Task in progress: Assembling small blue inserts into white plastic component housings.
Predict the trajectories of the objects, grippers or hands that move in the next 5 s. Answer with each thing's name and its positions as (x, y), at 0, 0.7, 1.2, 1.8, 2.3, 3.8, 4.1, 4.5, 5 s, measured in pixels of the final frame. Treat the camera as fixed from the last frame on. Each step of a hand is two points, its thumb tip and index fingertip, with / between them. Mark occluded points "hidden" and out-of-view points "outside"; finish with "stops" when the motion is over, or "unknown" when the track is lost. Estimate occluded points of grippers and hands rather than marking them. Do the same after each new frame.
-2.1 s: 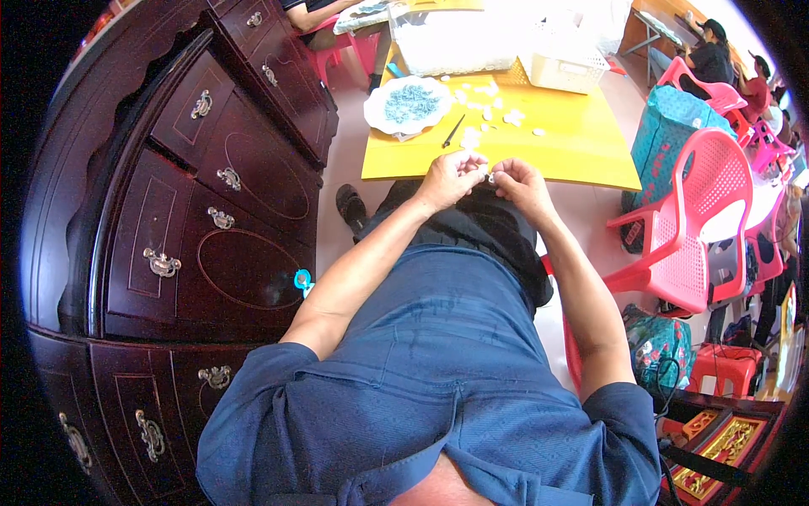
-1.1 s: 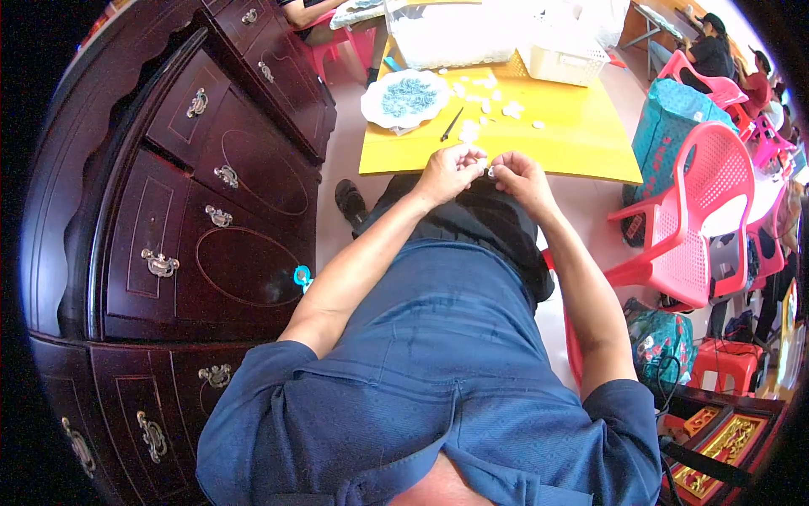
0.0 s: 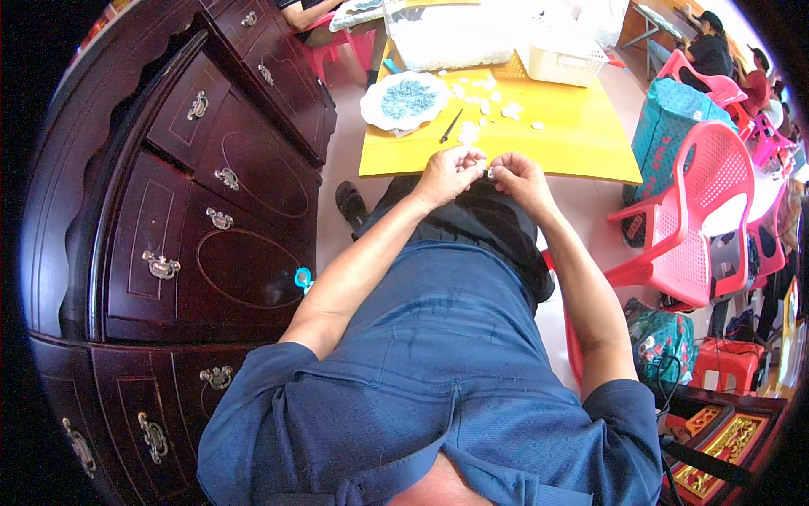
white oval plastic housing: (487, 168) (487, 169) (489, 168) (488, 181) (500, 167) (511, 158) (515, 145) (510, 146) hidden
left hand: (482, 167)/(482, 162) (480, 167)/(481, 158) (485, 170)/(487, 160) (485, 185)/(488, 174) (497, 175)/(500, 165) (508, 163)/(515, 155) (516, 163)/(519, 138) (515, 153)/(516, 137) (513, 155)/(514, 141)
right hand: (493, 168)/(492, 168) (494, 169)/(492, 168) (498, 173)/(495, 171) (499, 184)/(497, 183) (508, 170)/(508, 167) (517, 161)/(521, 159) (521, 146)/(527, 143) (522, 144)/(523, 143) (518, 144)/(520, 144)

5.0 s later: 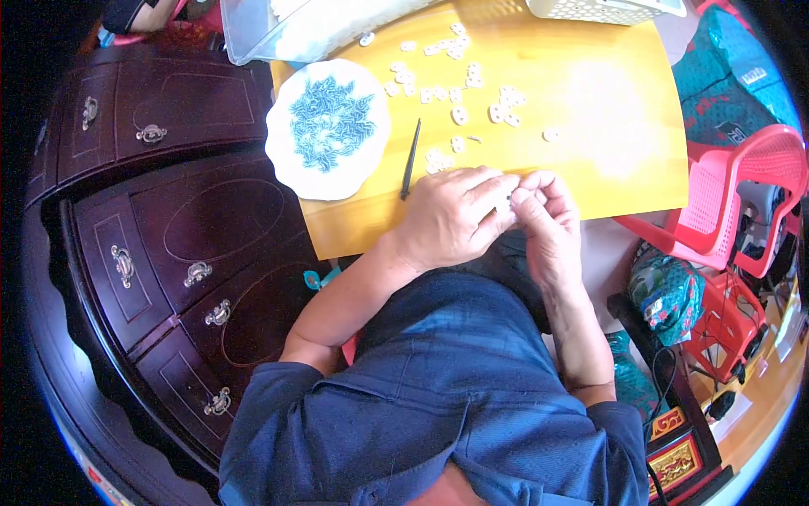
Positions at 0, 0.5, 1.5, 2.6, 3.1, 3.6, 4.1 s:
left hand: (511, 210)/(514, 182) (511, 208)/(518, 182) (473, 144)/(468, 146) (472, 190)/(467, 192) (453, 177)/(450, 184) (442, 182)/(440, 186) (454, 195)/(450, 196)
right hand: (521, 194)/(523, 186) (523, 196)/(527, 190) (587, 151)/(588, 142) (490, 193)/(490, 200) (495, 178)/(499, 175) (529, 140)/(531, 132) (522, 119)/(526, 112)

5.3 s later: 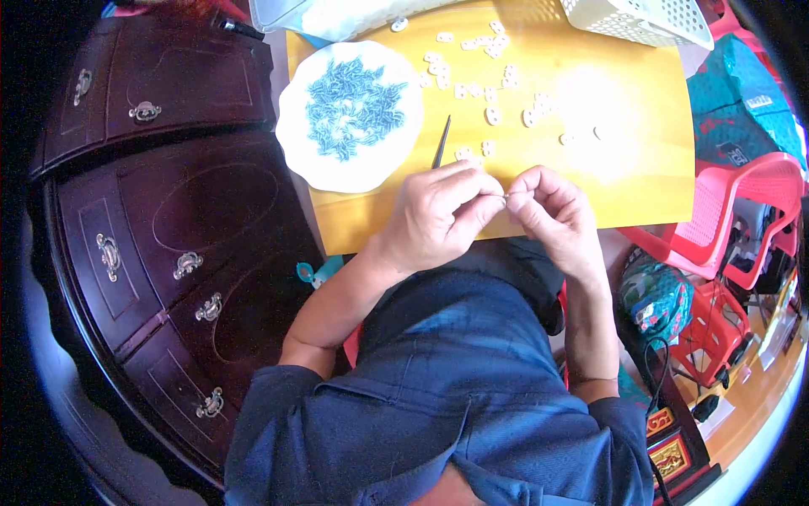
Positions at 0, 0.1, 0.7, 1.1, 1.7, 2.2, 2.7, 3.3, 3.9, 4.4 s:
small white plastic insert: hidden hidden hidden (565, 179) (537, 193) (548, 198) (552, 192) (567, 187) (562, 186) (557, 185)
tiny blue spring: (502, 199) (493, 193) (497, 207) (505, 200) (527, 201) (540, 196) (551, 191) (565, 191) (560, 190) hidden
tiny blue spring: (509, 195) (512, 188) (532, 159) (544, 142) stops
left hand: (493, 201)/(488, 199) (487, 194)/(482, 196) (487, 205)/(485, 206) (499, 202)/(498, 202) (517, 201)/(518, 199) (527, 196)/(528, 193) (545, 193)/(544, 193) (557, 193)/(558, 192) (549, 189)/(550, 188) (552, 188)/(552, 186)
right hand: (513, 198)/(511, 198) (516, 191)/(516, 191) (552, 147)/(556, 140) (570, 178)/(568, 167) (551, 193)/(545, 181) (557, 196)/(545, 191) (561, 194)/(549, 183) (576, 189)/(568, 183) unknown

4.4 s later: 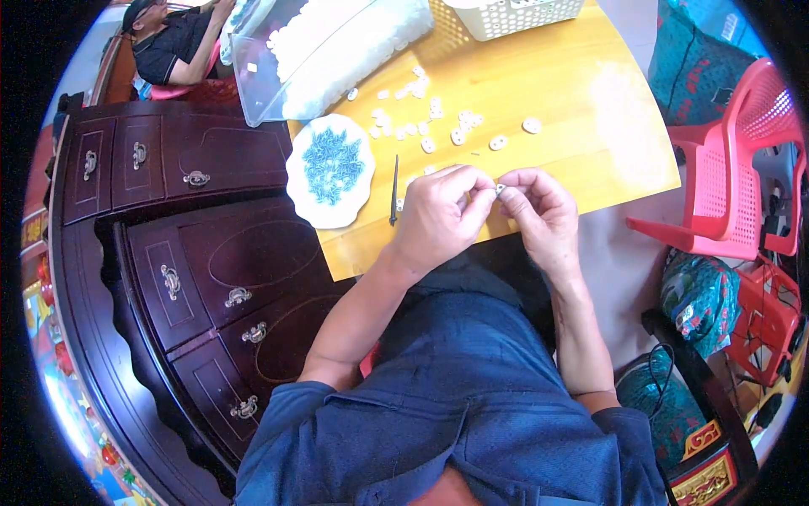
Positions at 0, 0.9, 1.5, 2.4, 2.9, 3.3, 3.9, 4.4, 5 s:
white oval plastic housing: (498, 142) (498, 142) (498, 143) (511, 168) (543, 207) (567, 238) (523, 183) (516, 171) (518, 175)
small white plastic insert: (501, 188) (504, 193) (529, 172) (529, 174) (573, 161) (576, 160) (553, 168) (535, 175) (527, 176)
left hand: (487, 191)/(485, 189) (493, 194)/(490, 194) (499, 161)/(498, 139) (506, 159)/(512, 156) (562, 232)/(569, 225) (561, 241)/(568, 230) (521, 189)/(527, 176) (517, 181)/(518, 157) (515, 181)/(523, 163)
right hand: (504, 191)/(501, 183) (508, 194)/(505, 189) (537, 173)/(533, 164) (537, 174)/(532, 166) (580, 164)/(577, 156) (581, 163)/(577, 154) (560, 169)/(555, 160) (544, 174)/(539, 165) (533, 179)/(530, 169)

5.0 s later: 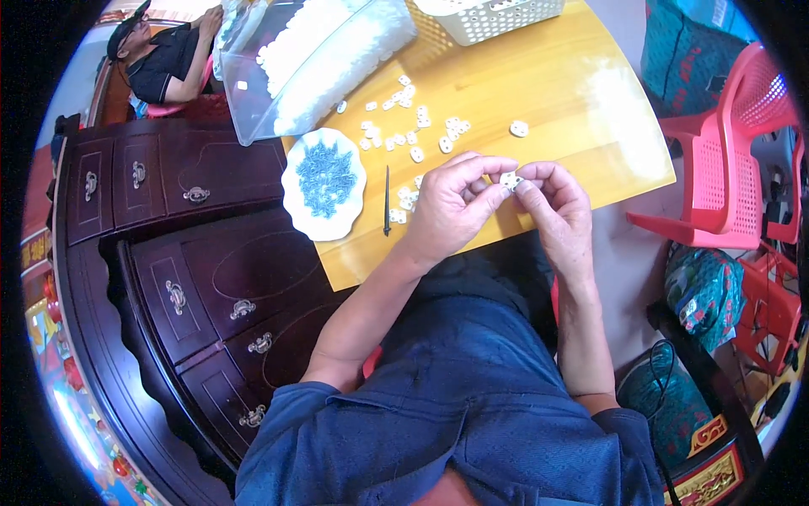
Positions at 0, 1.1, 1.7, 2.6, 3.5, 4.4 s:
white oval plastic housing: (507, 181) (520, 184) (520, 186) (528, 182) (557, 168) hidden
white oval plastic housing: (520, 128) (520, 128) (520, 128) (520, 128) (535, 141) (509, 177)
left hand: (504, 187)/(511, 168) (523, 191)/(528, 165) (525, 190)/(529, 169) (529, 192)/(532, 166) (534, 147)/(532, 145) (513, 187)/(516, 169)
right hand: (522, 183)/(519, 173) (541, 172)/(525, 179) (536, 177)/(520, 185) (548, 173)/(531, 179) (574, 164)/(555, 170) (530, 163)/(517, 176)

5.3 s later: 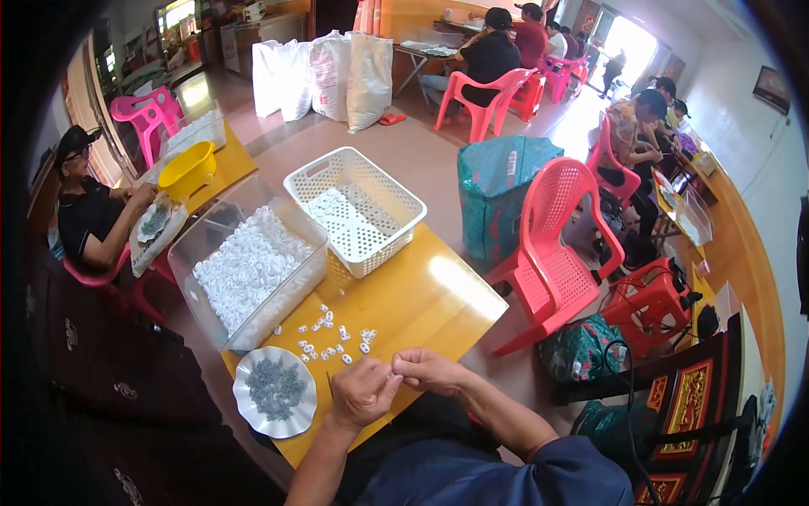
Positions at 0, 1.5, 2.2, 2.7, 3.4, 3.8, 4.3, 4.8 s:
left hand: (397, 376)/(391, 370) (364, 448)/(353, 440) (358, 431)/(345, 417) (354, 423)/(343, 411) (340, 414)/(329, 403) (364, 405)/(354, 394) (380, 395)/(379, 389) (352, 387)/(350, 383)
right hand: (394, 359)/(398, 375) (468, 306)/(473, 288) (453, 313)/(461, 295) (441, 310)/(453, 291) (420, 309)/(435, 284) (424, 305)/(438, 282) (392, 315)/(391, 302) (350, 307)/(345, 302)

